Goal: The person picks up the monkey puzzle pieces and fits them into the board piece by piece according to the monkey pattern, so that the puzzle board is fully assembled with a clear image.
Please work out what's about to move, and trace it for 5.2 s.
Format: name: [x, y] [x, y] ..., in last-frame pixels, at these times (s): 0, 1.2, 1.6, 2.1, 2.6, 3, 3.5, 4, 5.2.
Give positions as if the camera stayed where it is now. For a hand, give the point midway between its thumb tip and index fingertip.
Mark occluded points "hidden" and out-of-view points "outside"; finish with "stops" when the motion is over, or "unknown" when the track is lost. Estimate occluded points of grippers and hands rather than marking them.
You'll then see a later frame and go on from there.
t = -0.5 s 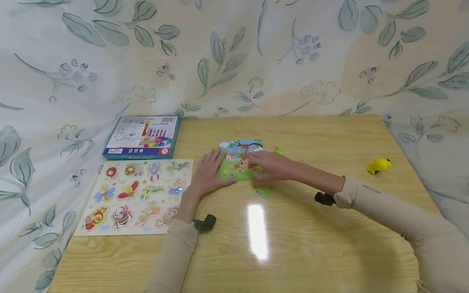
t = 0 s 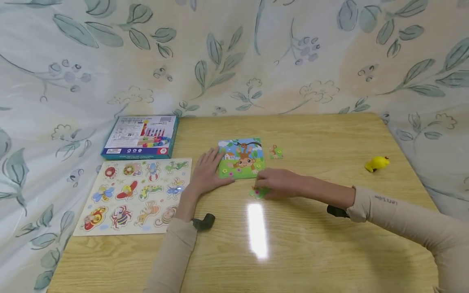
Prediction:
green puzzle piece with pink flower: [259, 193] [241, 171] stops
right hand: [262, 195] [245, 171] [244, 171] [243, 171] [244, 168] [270, 154] [277, 153] [278, 152] [274, 156]

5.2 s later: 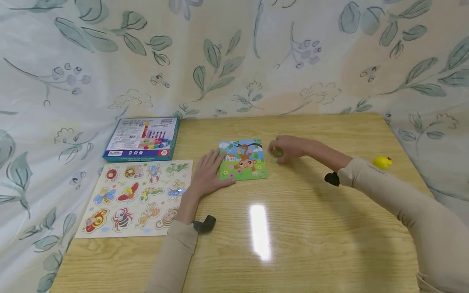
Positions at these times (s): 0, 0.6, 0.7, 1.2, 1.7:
green puzzle piece with orange patch: [277, 151] [259, 169] stops
right hand: [275, 157] [259, 173] stops

